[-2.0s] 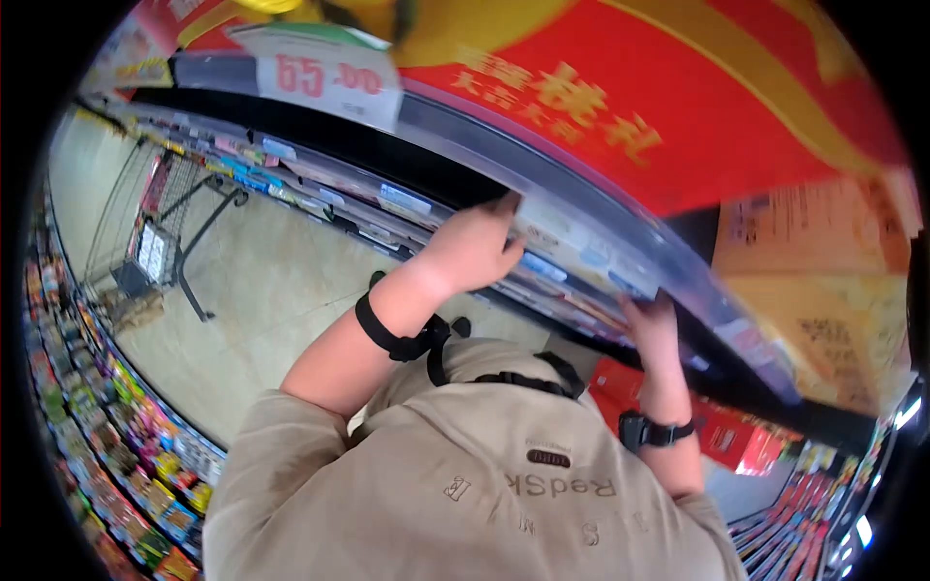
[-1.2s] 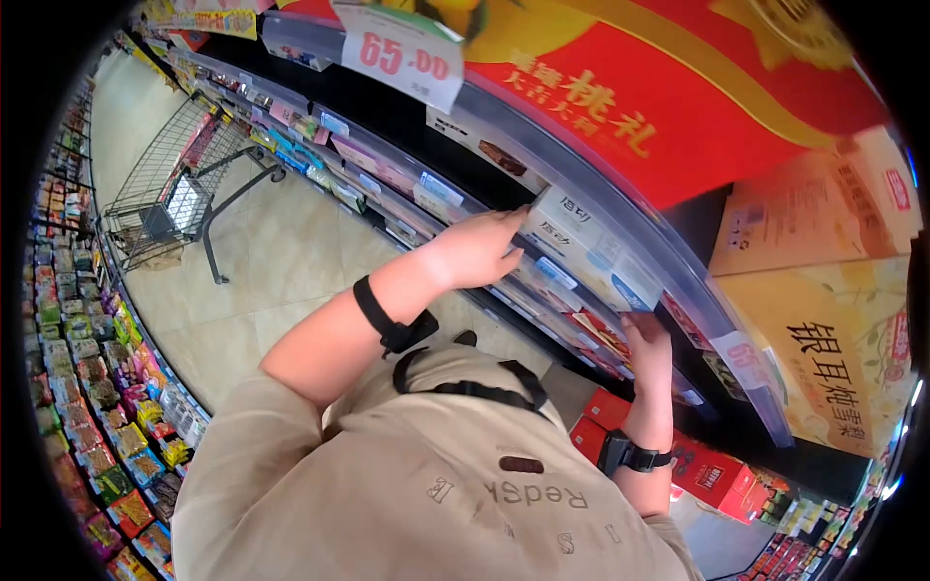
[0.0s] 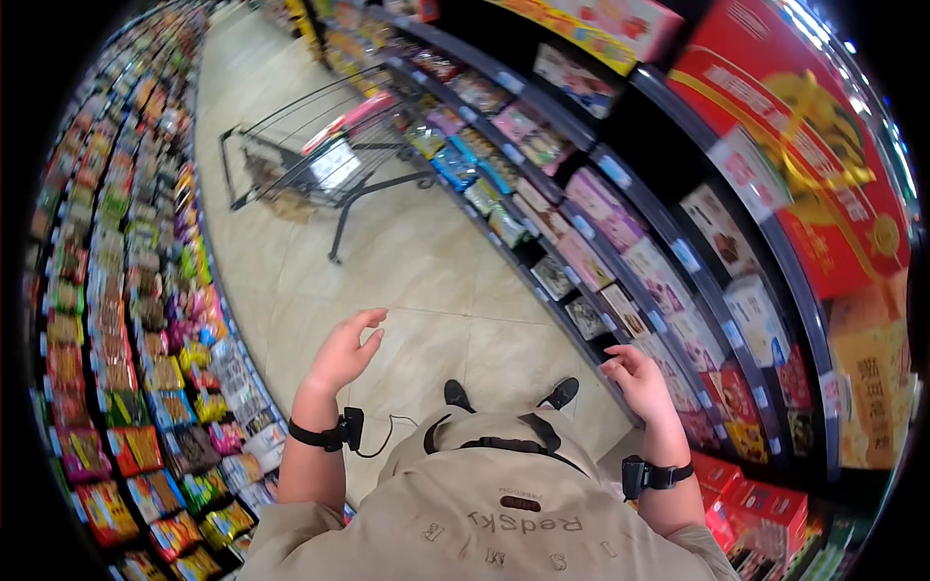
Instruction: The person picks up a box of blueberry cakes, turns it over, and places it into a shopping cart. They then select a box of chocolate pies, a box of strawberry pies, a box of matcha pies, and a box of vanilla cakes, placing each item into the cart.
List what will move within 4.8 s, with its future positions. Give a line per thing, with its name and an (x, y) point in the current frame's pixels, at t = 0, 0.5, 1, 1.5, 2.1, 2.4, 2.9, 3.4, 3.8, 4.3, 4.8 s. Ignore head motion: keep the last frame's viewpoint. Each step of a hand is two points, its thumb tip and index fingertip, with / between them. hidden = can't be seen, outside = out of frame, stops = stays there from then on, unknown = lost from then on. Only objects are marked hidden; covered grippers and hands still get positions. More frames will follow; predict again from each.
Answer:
left hand: (378, 331)/(383, 310) (293, 387)/(290, 371) (273, 343)/(270, 330) (289, 185)/(289, 175) (270, 143)/(274, 137) (242, 120)/(247, 115) (245, 135)/(249, 132) (282, 131)/(286, 133) (321, 143)/(323, 148) (337, 164)/(340, 168) (347, 153)/(344, 163)
right hand: (611, 364)/(606, 352) (490, 320)/(488, 311) (425, 242)/(422, 240) (463, 134)/(459, 136) (414, 96)/(414, 98) (362, 71)/(364, 73) (340, 79)/(343, 82) (341, 85)/(344, 89) (343, 109)/(344, 115) (352, 145)/(353, 152) (351, 147)/(351, 154)

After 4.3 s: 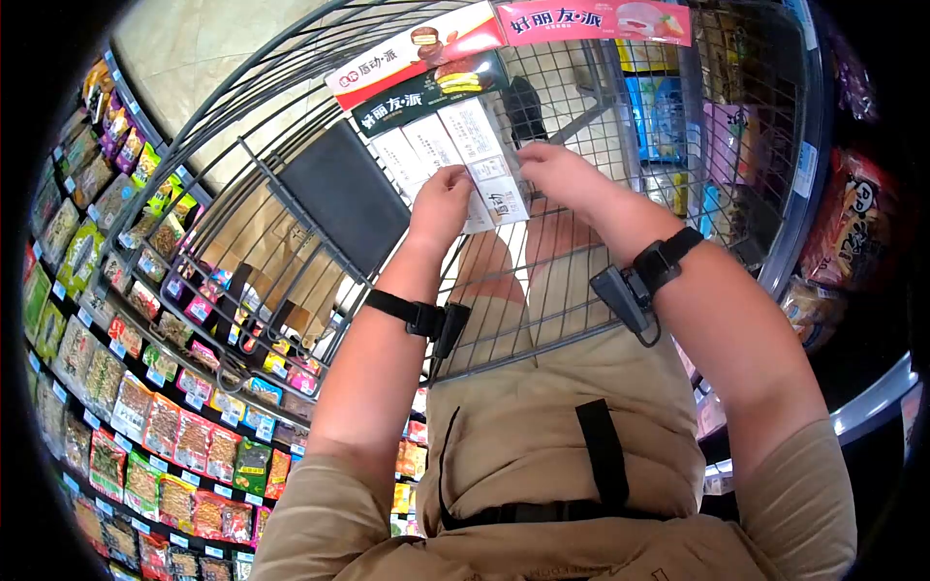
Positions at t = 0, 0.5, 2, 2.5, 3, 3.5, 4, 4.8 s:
white chocolate cake box: (485, 163) (490, 154) (492, 251) (427, 538) (538, 546) (592, 553) (623, 524) (634, 505)
left hand: (461, 178)/(464, 168) (498, 162)/(476, 162) (486, 296)/(458, 226) (392, 549)/(374, 551) (452, 562)/(468, 563) outside/(600, 577) (632, 548)/(652, 533) (640, 521)/(659, 515)
right hand: (521, 163)/(513, 155) (517, 169)/(504, 155) (560, 255)/(535, 166) (488, 571)/(481, 562) (582, 567)/(607, 542) (626, 566)/(626, 529) (628, 529)/(629, 513) (613, 510)/(624, 503)

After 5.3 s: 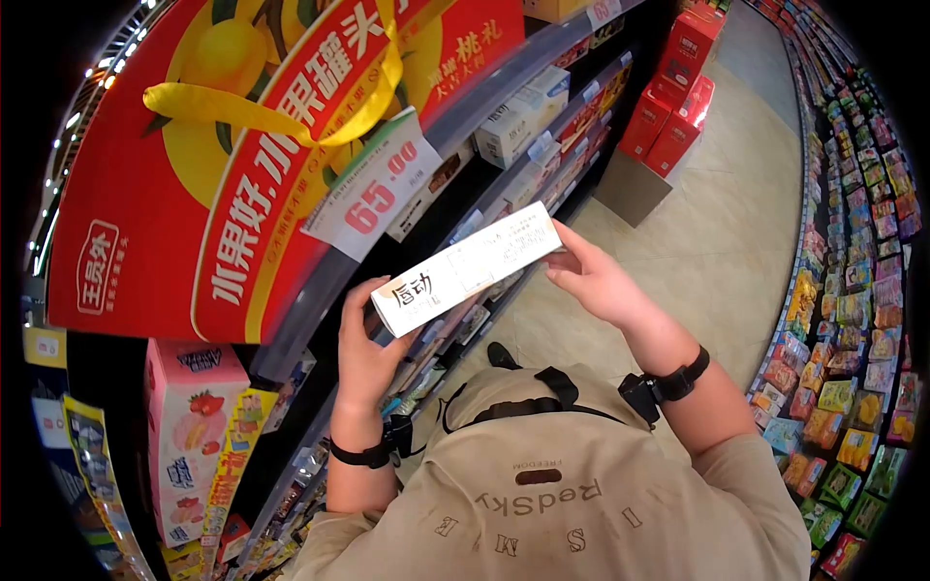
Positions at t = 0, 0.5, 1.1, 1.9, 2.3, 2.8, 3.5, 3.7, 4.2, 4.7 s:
white chocolate cake box: (466, 269) (434, 215) (452, 209) (438, 207) stops
left hand: (413, 321)/(384, 281) (394, 275)/(370, 253) (414, 251)/(391, 239) (433, 263)/(384, 252) (444, 379)/(391, 365) (462, 578)/outside outside outside outside outside
right hand: (552, 273)/(539, 218) (499, 212)/(486, 158) (538, 191)/(509, 176) (571, 180)/(551, 184) (539, 235)/(519, 244) (478, 438)/(464, 439) (441, 551)/(439, 548) (420, 568)/(421, 566) outside outside

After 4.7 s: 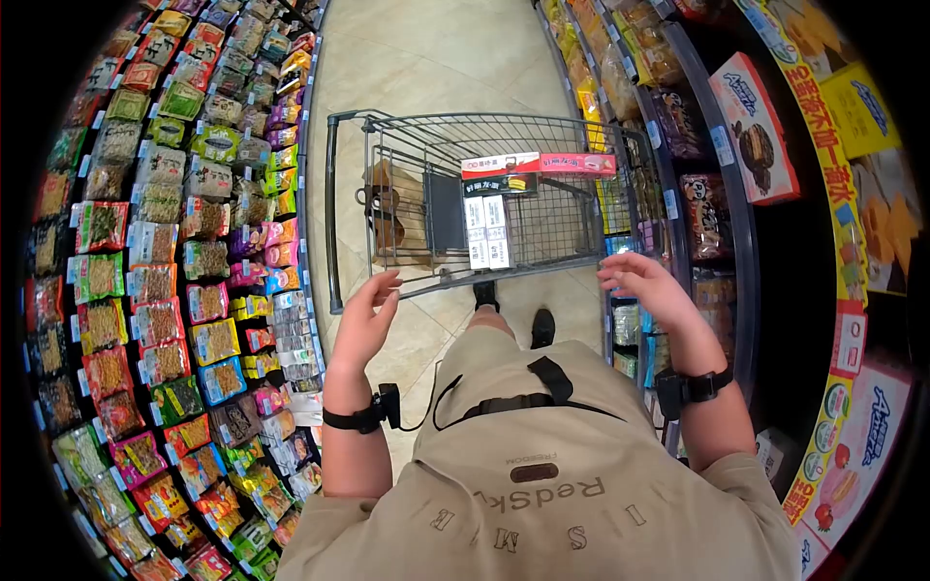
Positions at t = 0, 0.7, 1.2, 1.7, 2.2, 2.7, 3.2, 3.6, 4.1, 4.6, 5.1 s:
white blueberry cake box: (496, 231) (496, 231) (496, 233) (503, 234) (501, 230) (507, 218) (534, 252) (578, 309) (654, 443) (688, 499) (730, 493)
left hand: (396, 291)/(395, 270) (459, 226)/(461, 224) (486, 238)/(482, 238) (507, 237)/(499, 239) (513, 230)/(491, 231) (497, 228)/(488, 216) (498, 243)/(518, 220) (547, 302)/(583, 274) (640, 420)/(675, 396) (690, 492)/(719, 475) (744, 468)/(766, 463)
right hand: (617, 270)/(603, 262) (528, 202)/(521, 203) (508, 224)/(504, 229) (511, 229)/(509, 231) (512, 232)/(511, 232) (541, 199)/(555, 174) (567, 273)/(580, 236) (599, 353)/(624, 317) (655, 503)/(681, 478) (670, 545)/(698, 535) (711, 539)/(732, 535)

